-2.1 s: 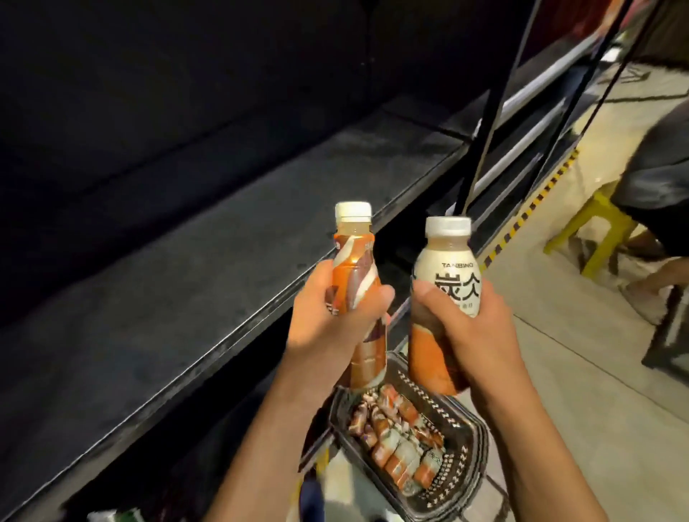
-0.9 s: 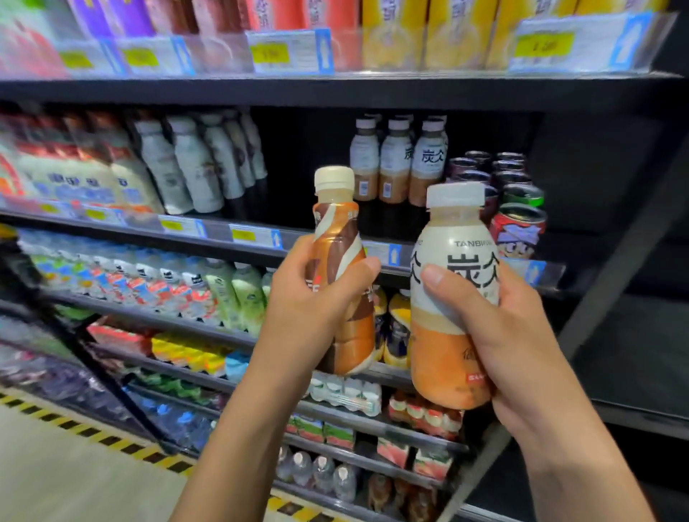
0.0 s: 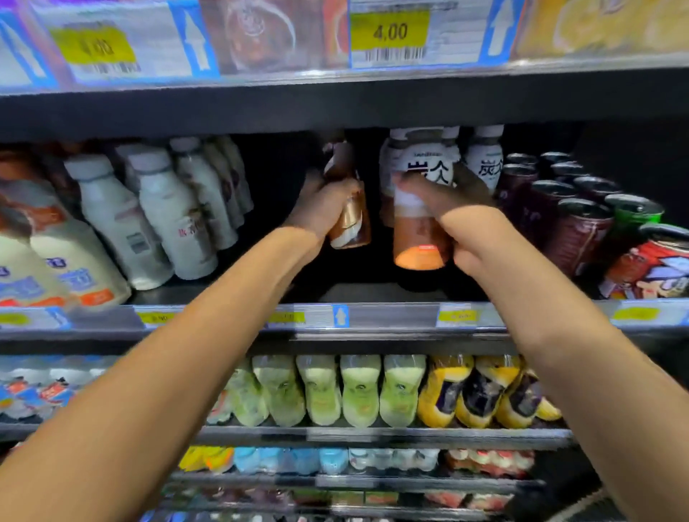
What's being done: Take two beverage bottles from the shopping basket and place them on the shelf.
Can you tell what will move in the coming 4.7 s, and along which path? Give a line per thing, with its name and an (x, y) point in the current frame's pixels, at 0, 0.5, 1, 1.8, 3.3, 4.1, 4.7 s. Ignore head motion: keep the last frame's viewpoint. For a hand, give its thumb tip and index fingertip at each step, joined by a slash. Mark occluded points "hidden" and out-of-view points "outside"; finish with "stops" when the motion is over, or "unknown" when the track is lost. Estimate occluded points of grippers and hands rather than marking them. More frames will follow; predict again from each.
brown Nescafe coffee bottle: (344, 196) (356, 176) (360, 168) (361, 158) hidden hidden hidden
white and orange Tanbing bottle: (422, 199) (412, 197) (406, 192) (405, 191) hidden hidden hidden
left hand: (360, 185)/(343, 182) (372, 185)/(353, 168) (372, 176)/(351, 173) (370, 171)/(345, 171) outside outside outside
right hand: (384, 173)/(408, 173) (383, 200)/(412, 179) (381, 195)/(415, 178) (378, 194)/(411, 180) outside outside outside

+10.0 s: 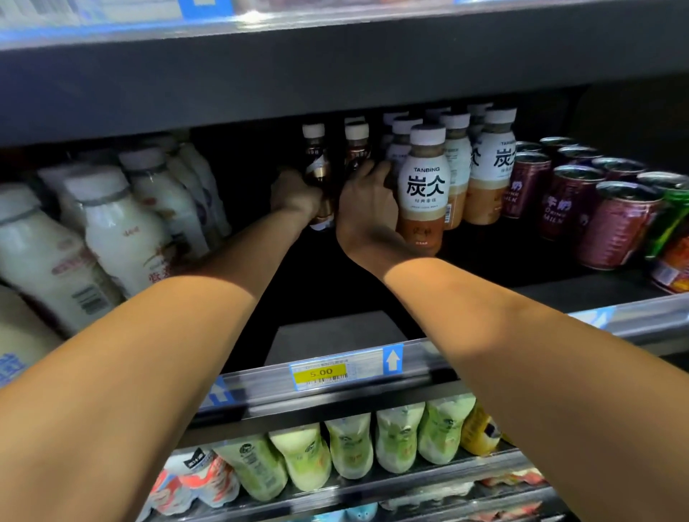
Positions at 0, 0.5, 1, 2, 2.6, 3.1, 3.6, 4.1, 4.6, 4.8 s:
brown Nescafe coffee bottle: (318, 178) (320, 171) (321, 171) (339, 180) stops
brown Nescafe coffee bottle: (356, 159) (359, 155) (361, 158) (370, 183) stops
left hand: (317, 187)/(302, 180) (320, 177)/(316, 177) (325, 183)/(309, 184) outside outside outside outside outside outside outside
right hand: (364, 181)/(373, 163) (362, 178)/(368, 168) (356, 195)/(385, 163) outside outside outside outside outside outside outside

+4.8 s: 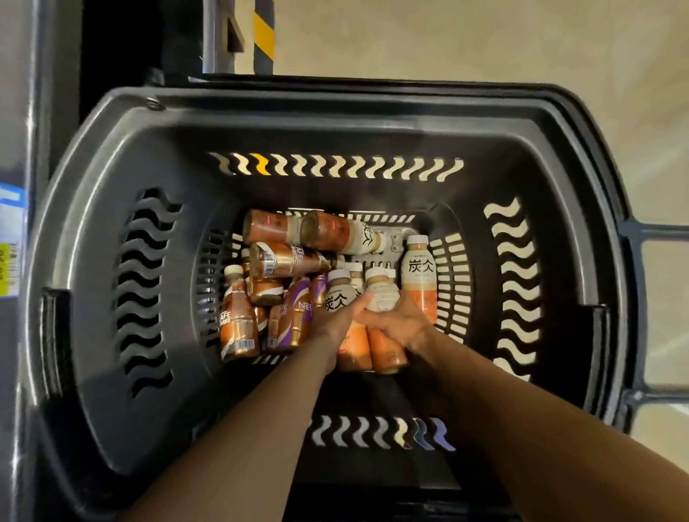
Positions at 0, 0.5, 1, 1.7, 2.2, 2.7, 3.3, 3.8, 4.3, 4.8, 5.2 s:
white and orange Tanbing bottle: (347, 320) (365, 463) hidden hidden hidden hidden hidden hidden hidden hidden hidden
white and orange Tanbing bottle: (384, 320) outside hidden hidden hidden hidden hidden hidden hidden hidden hidden
left hand: (374, 291)/(335, 304) (545, 445)/(383, 392) unknown
right hand: (346, 312)/(382, 298) outside/(633, 349) unknown

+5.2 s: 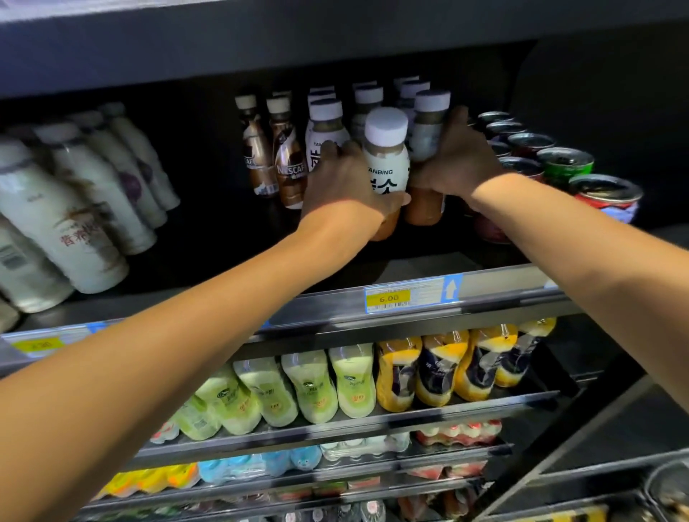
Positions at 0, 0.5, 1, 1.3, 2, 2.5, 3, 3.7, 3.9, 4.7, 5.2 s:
white and orange Tanbing bottle: (383, 174) (385, 170) (382, 161) (382, 161) (384, 159) (390, 150) stops
brown Nescafe coffee bottle: hidden hidden hidden hidden hidden hidden hidden outside outside (677, 510) (654, 508)
left hand: (408, 192)/(358, 152) (410, 175)/(358, 123) (404, 158)/(363, 139) (404, 161)/(362, 139) (404, 151)/(368, 149) (541, 183)/(496, 190) outside outside outside outside/(666, 518) outside/(639, 506)
right hand: (407, 172)/(441, 126) (407, 176)/(438, 131) (426, 172)/(451, 113) (424, 172)/(448, 116) (438, 137)/(445, 127) (545, 189)/(553, 213) outside outside outside outside outside

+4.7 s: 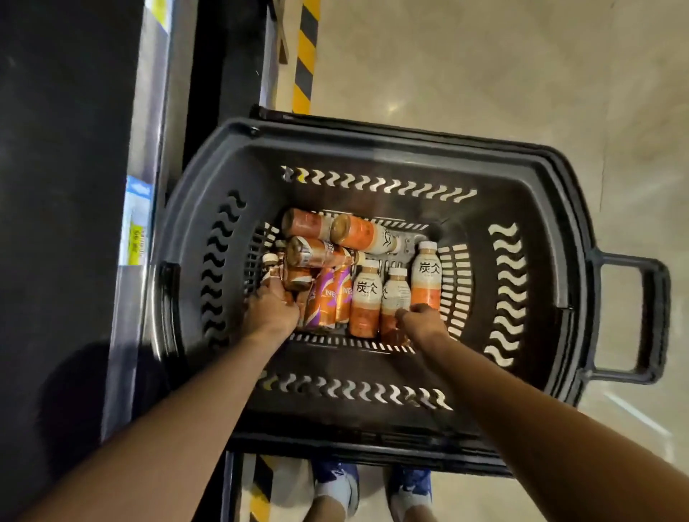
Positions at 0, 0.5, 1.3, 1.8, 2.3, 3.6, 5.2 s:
left hand: (300, 298)/(281, 293) (303, 296)/(267, 292) unknown
right hand: (396, 312)/(404, 311) (369, 284)/(401, 294) unknown

